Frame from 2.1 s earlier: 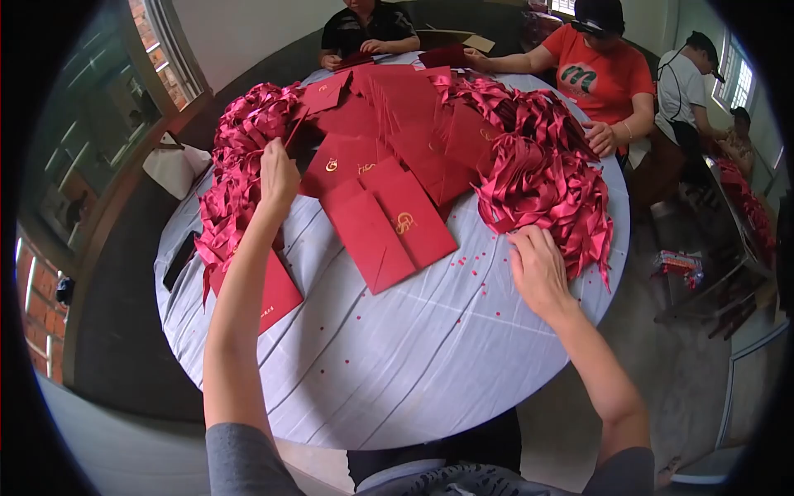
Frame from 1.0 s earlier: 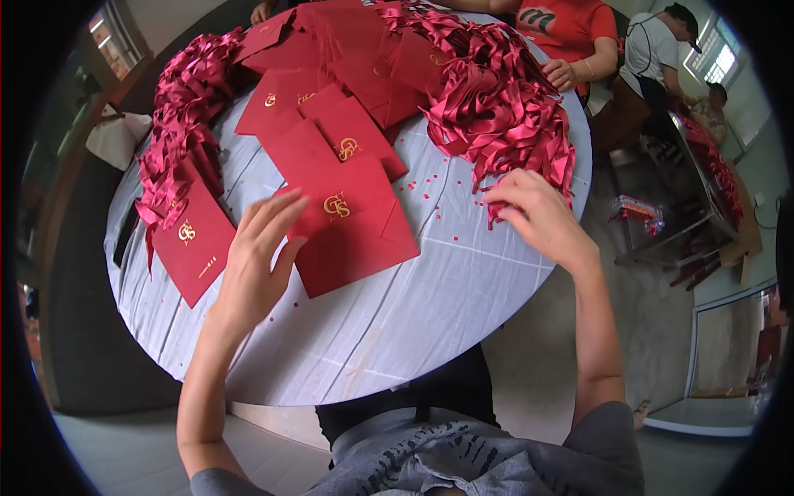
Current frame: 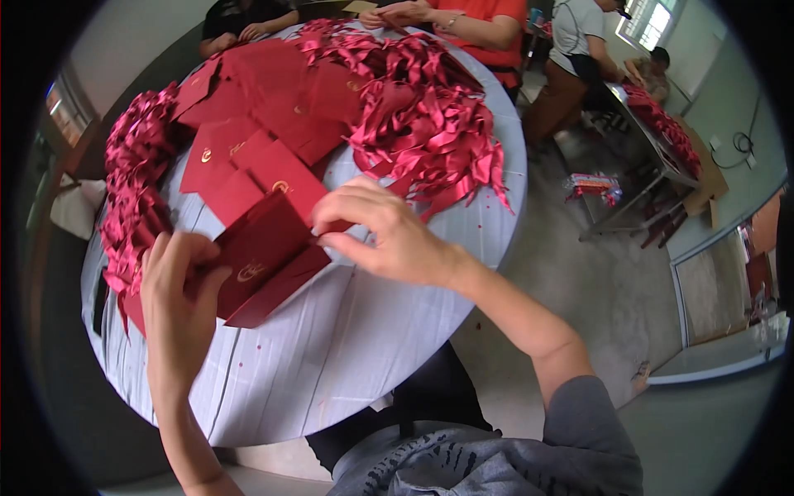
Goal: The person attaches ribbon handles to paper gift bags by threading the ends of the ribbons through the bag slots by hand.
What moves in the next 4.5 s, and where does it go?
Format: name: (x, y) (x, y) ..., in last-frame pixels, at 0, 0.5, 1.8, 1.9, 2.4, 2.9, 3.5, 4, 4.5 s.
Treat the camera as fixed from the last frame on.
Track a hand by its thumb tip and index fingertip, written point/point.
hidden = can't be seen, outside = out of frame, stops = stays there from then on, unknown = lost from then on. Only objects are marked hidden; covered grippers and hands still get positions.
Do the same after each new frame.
red paper gift bag: (267, 260) hidden (245, 300) (237, 287) (266, 278) (271, 255) (282, 248) (277, 245) (281, 241)
red satin ribbon: (428, 211) (381, 272) (289, 341) (274, 330) (294, 325) (288, 322) (302, 310) (302, 302) (318, 350)
left hand: (216, 274)/(204, 258) (197, 313)/(189, 298) (201, 307)/(202, 287) (199, 291)/(202, 274) (220, 283)/(226, 267) (233, 293)/(230, 277) (257, 301)/(253, 272) stops
right hand: (329, 239)/(326, 229) (217, 310)/(203, 282) (256, 274)/(247, 263) (251, 253)/(246, 242) (252, 274)/(252, 266) (258, 286)/(265, 280) (280, 291)/(287, 288) (275, 293)/(285, 282) (274, 280)/(286, 272)

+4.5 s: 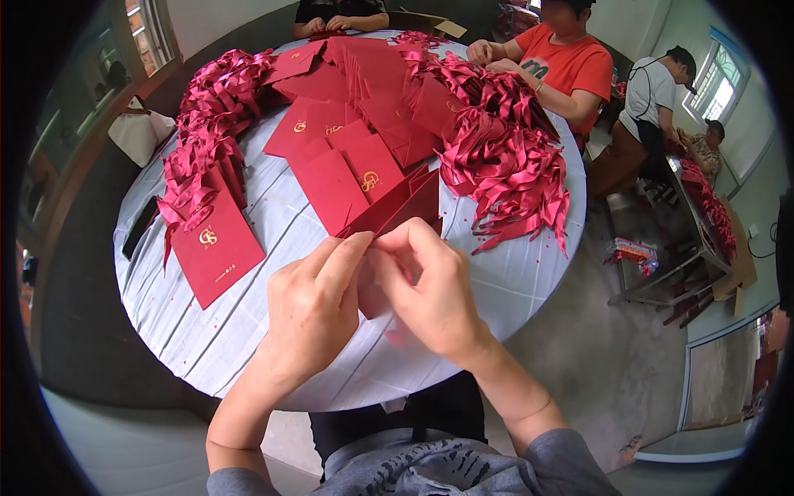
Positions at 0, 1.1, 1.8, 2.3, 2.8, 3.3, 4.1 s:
red paper gift bag: (395, 221) (399, 261) (407, 250) (366, 258) (399, 239) (410, 233) (411, 252)
red satin ribbon: (395, 325) (380, 320) (372, 270) (385, 277) (403, 281) (438, 282) (425, 287)
left hand: (351, 266)/(366, 238) (353, 264)/(351, 243) (362, 268)/(375, 240) (348, 257)/(353, 238) (357, 248)/(362, 229) (371, 226)/(393, 203) (398, 224)/(402, 205)
right hand: (374, 253)/(389, 249) (368, 229)/(372, 230) (302, 136)/(305, 142) (369, 240)/(392, 225) (445, 307)/(442, 295) (489, 311)/(488, 304) (474, 244)/(455, 240)

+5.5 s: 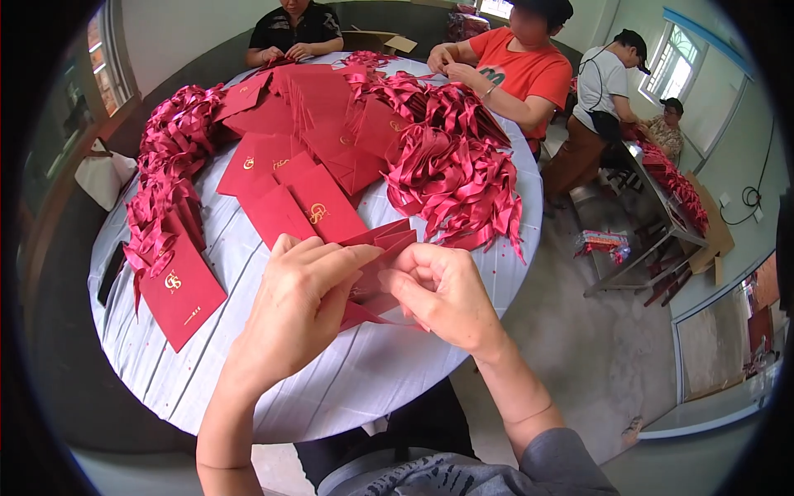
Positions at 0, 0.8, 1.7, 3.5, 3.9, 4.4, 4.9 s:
red paper gift bag: (372, 273) (378, 274) (390, 290) (388, 291) (366, 311) (360, 340) (376, 289)
red satin ribbon: (370, 315) (384, 304) (406, 307) (382, 230) (361, 265) (347, 296) (364, 245)
left hand: (348, 277)/(369, 254) (354, 271)/(363, 254) (370, 285)/(373, 270) (379, 283)/(364, 281) (267, 239)/(271, 254) (310, 276)/(326, 288) (327, 294)/(293, 249)
right hand: (386, 274)/(390, 285) (388, 269)/(399, 259) (390, 258)/(400, 258) (374, 228)/(372, 236) (390, 224)/(384, 218) (368, 260)/(374, 260) (390, 208)/(395, 209)

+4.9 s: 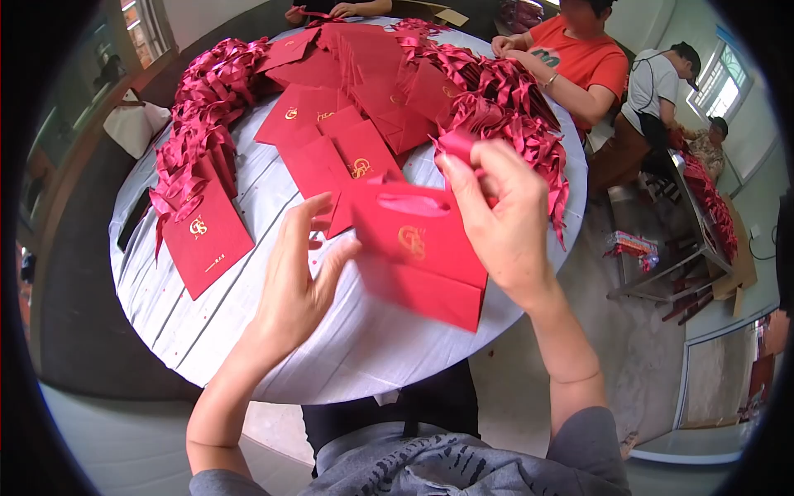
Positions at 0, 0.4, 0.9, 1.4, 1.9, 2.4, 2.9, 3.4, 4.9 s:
red paper gift bag: (419, 252) (379, 316) (352, 262) (364, 264) (350, 263) (348, 240) (346, 237) (335, 259) (333, 261)
red satin ribbon: (412, 203) (276, 270) (289, 218) (297, 219) (293, 224) (366, 176) (372, 159) (354, 164) (338, 172)
red satin ribbon: hidden hidden hidden hidden hidden (479, 233) (424, 219) (433, 249) (404, 249)
left hand: (363, 251)/(332, 200) (345, 283)/(342, 261) (310, 254)/(280, 227) (306, 258)/(314, 237) (285, 263)/(286, 255) (273, 235)/(274, 227) (282, 213)/(287, 208) (289, 214)/(302, 213) (305, 241)/(307, 225)
right hand: (445, 167)/(449, 169) (279, 195)/(293, 167) (386, 234)/(392, 222) (392, 245)/(376, 228) (375, 264)/(380, 252) (487, 229)/(481, 219) (433, 225)/(437, 216) (326, 216)/(330, 207) (330, 232)/(329, 226)

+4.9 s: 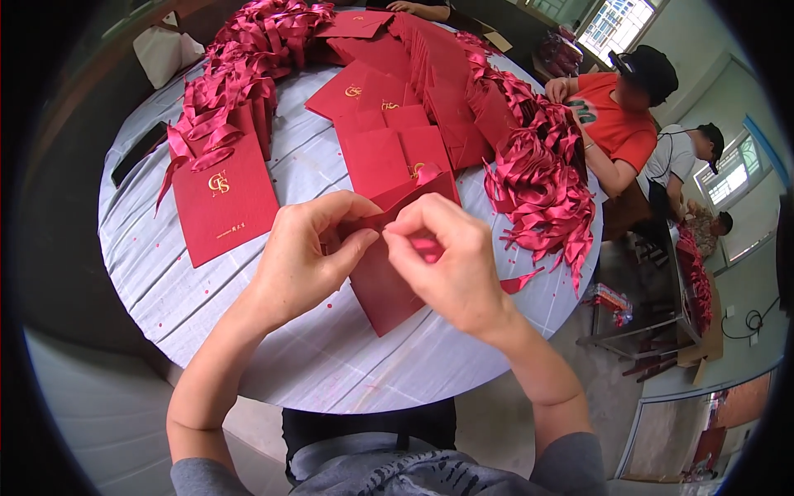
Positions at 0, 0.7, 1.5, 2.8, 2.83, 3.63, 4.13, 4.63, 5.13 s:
red paper gift bag: (395, 267) (408, 269) (445, 263) (412, 253) (411, 246) (431, 241) (432, 267) (436, 268) (445, 273)
red satin ribbon: (426, 176) (403, 197) (370, 228) hidden hidden hidden (392, 173) (493, 198) (497, 205)
red satin ribbon: (478, 273) (455, 291) (446, 321) (409, 280) (418, 282) (489, 276) (521, 259) (451, 262) (450, 265)
left hand: (369, 237)/(372, 220) (379, 252)/(389, 218) (398, 282)/(402, 268) (373, 244)/(387, 228) (352, 238)/(372, 221) (424, 218)/(427, 210) (467, 214)/(471, 200) (451, 221)/(465, 212) (454, 224)/(472, 217)
right hand: (399, 235)/(404, 229) (421, 222)/(423, 219) (379, 178)/(379, 186) (466, 312)/(460, 300) (464, 314)/(457, 300) (546, 302)/(553, 288) (622, 307)/(615, 297) (496, 247)/(496, 238) (490, 253)/(501, 253)

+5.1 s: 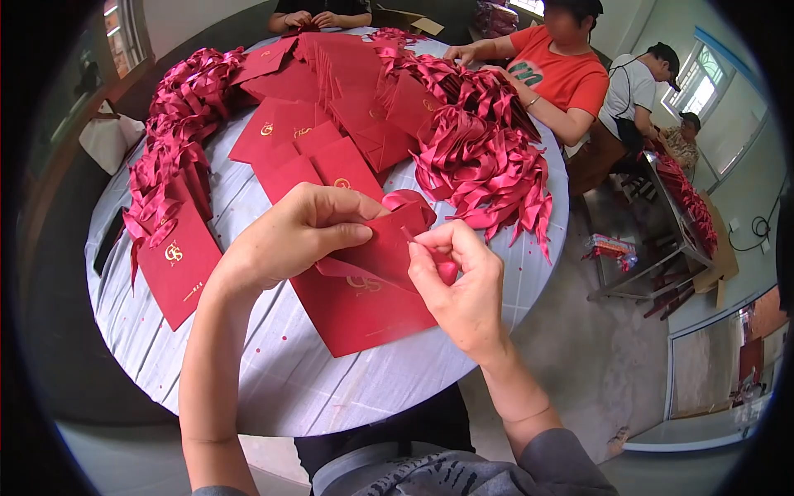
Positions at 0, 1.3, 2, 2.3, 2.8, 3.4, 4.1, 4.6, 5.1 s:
red paper gift bag: (370, 285) (345, 272) (362, 271) (384, 252) (419, 287) (416, 290) (433, 270) (432, 268) (429, 284)
red satin ribbon: (404, 201) (332, 232) (329, 250) (339, 245) (328, 255) (326, 240) (338, 236) stops
red satin ribbon: (372, 275) (459, 297) (442, 318) (455, 312) (438, 282) (417, 266) (438, 195) (439, 187) (451, 184)
left hand: (363, 235)/(384, 221) (425, 267)/(424, 251) (425, 273)/(425, 243) (416, 279)/(428, 250) (405, 283)/(417, 259) (391, 261)/(401, 239) (408, 269)/(414, 253) (413, 275)/(421, 258) (409, 266)/(415, 246)
right hand: (412, 252)/(424, 248) (447, 246)/(454, 257) (447, 264)/(459, 234) (452, 253)/(445, 247) (411, 252)/(416, 251) (398, 230)/(405, 235) (464, 97)/(452, 106) (447, 189)/(422, 207) (434, 229)/(457, 219)

